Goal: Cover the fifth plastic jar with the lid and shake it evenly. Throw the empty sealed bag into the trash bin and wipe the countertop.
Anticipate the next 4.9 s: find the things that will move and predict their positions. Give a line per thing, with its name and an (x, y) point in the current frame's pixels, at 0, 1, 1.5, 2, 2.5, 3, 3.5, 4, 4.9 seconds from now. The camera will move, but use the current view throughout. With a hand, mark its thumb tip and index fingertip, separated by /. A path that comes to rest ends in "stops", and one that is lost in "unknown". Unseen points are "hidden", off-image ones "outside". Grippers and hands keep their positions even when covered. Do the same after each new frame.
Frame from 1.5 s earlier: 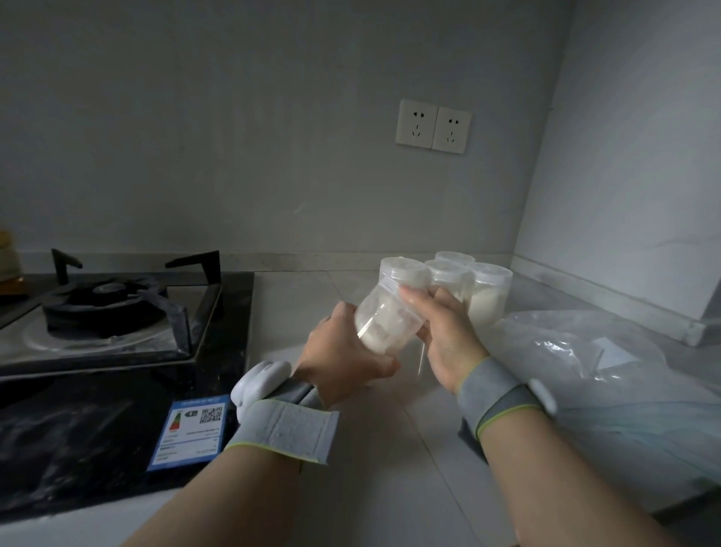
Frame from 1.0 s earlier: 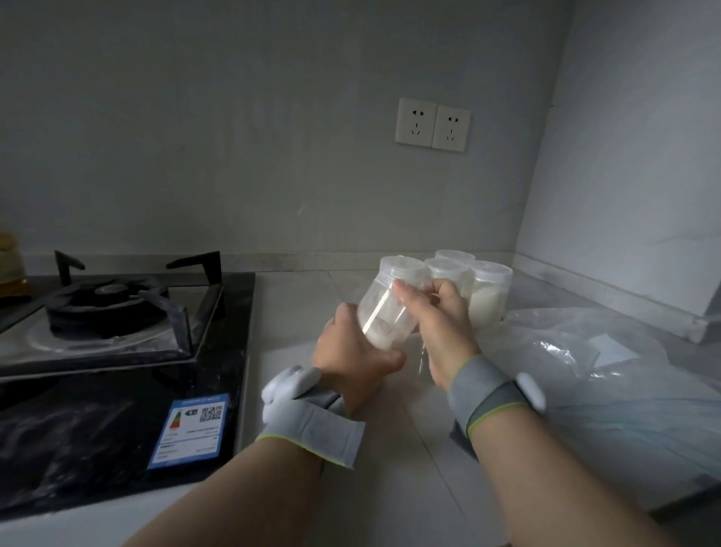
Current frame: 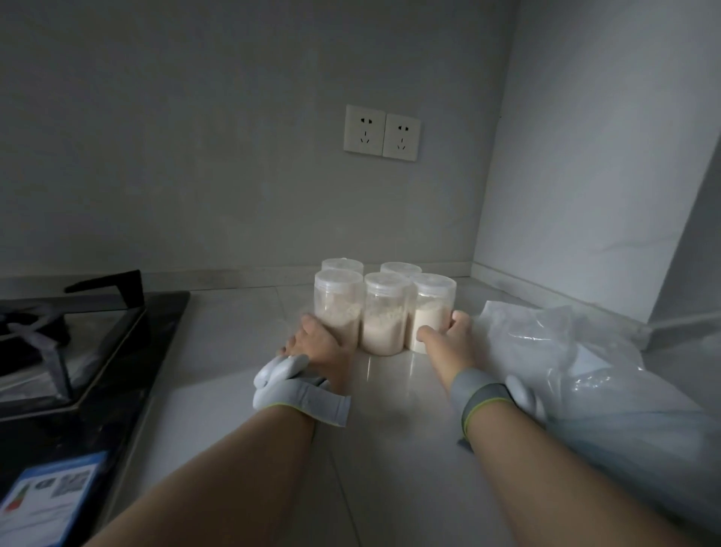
empty clear zip bag: (591, 389) (558, 388) (561, 390) (543, 359) (537, 351) (532, 359) (536, 367) (507, 380) (564, 445)
left hand: (338, 337)/(311, 325) (495, 414)/(480, 354) (617, 463)/(546, 347) (560, 405)/(523, 316) (515, 369)/(516, 332) (468, 350)/(485, 314) (515, 408)/(513, 360) (466, 396)/(471, 373) (529, 472)/(540, 398)
right hand: (413, 329)/(442, 314) (657, 377)/(699, 398) (619, 391)/(636, 388) (612, 348)/(614, 346) (609, 310)/(594, 326) (598, 362)/(594, 369) (627, 366)/(609, 377) (552, 353)/(546, 338) (583, 389)/(578, 421)

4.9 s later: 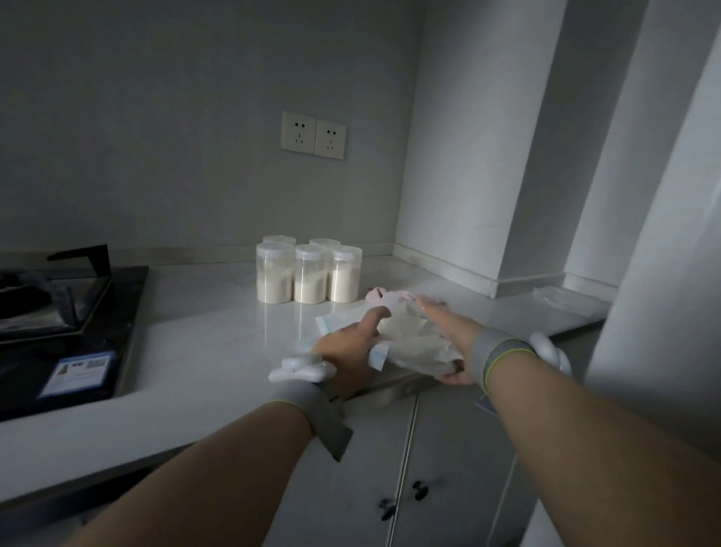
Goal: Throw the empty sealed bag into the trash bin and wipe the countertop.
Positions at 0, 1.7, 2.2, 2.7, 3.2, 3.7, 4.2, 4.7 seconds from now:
empty clear zip bag: (406, 335) outside outside outside outside outside hidden hidden
left hand: (378, 343)/(389, 306) outside unknown
right hand: (409, 298)/(419, 325) outside outside outside outside outside (421, 365)/(413, 360) (386, 307)/(388, 299)

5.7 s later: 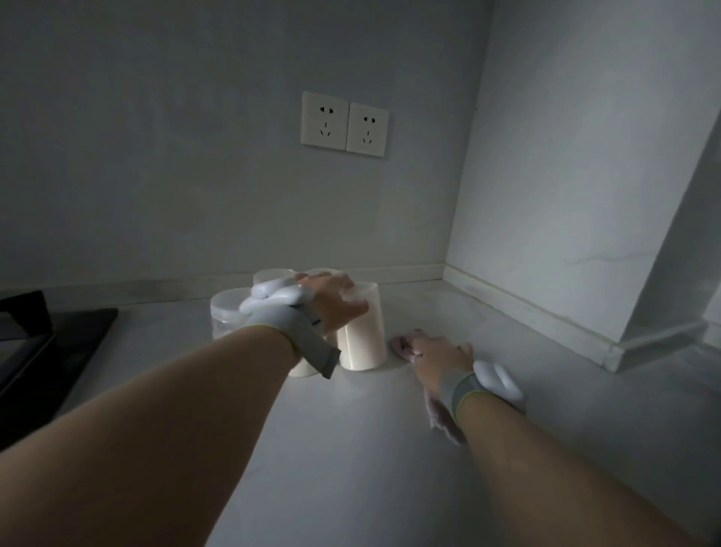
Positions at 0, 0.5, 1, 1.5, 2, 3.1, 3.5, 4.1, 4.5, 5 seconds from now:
pink cloth: (430, 389) (419, 426) (367, 453) (254, 491) (313, 430) (211, 414) (249, 405) (198, 395) (125, 495) (57, 476)
left hand: (365, 297)/(353, 282) (376, 315)/(359, 279) (188, 364)/(190, 317) (64, 431)/(76, 404) outside outside (5, 369)/outside (14, 349)/(10, 354) outside outside
right hand: (412, 345)/(402, 342) (402, 378)/(389, 389) (341, 397)/(354, 399) (187, 445)/(195, 443) (286, 412)/(292, 379) (199, 335)/(209, 330) (246, 348)/(256, 334) (136, 361)/(147, 356) (43, 451)/(58, 448) (32, 385)/(43, 373)

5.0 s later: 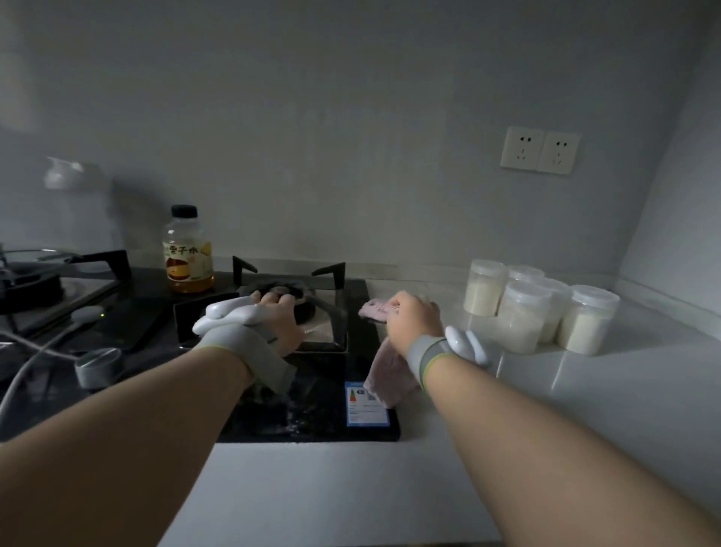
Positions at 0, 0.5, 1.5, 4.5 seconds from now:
pink cloth: (388, 361) (363, 376) (185, 418) (392, 392)
left hand: (299, 321)/(290, 297) (288, 336)/(289, 325) (147, 364)/(149, 329) (338, 331)/(334, 300)
right hand: (399, 306)/(390, 303) (364, 351)/(346, 350) (173, 377)/(193, 350) (391, 363)/(374, 371)

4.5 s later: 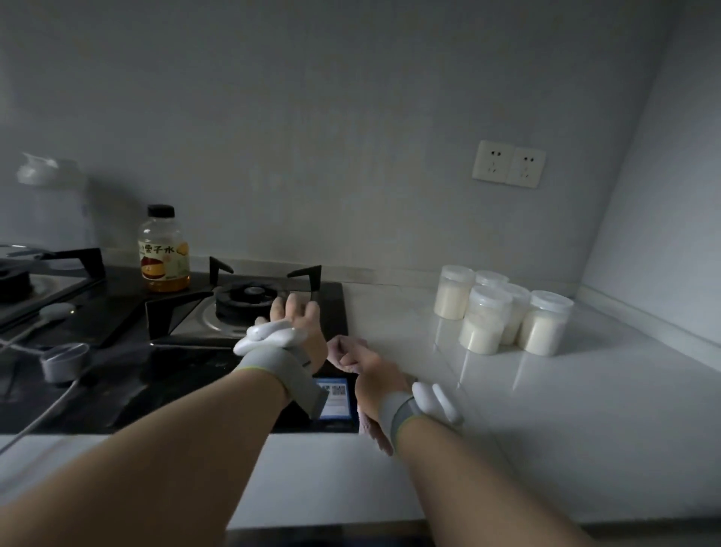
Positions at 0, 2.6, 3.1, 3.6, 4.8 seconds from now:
pink cloth: (358, 389) (448, 401) (562, 517) outside hidden
right hand: (359, 362)/(342, 369) (466, 404)/(441, 391) (580, 510)/(540, 492) outside/(710, 436) (522, 312)/(531, 294)

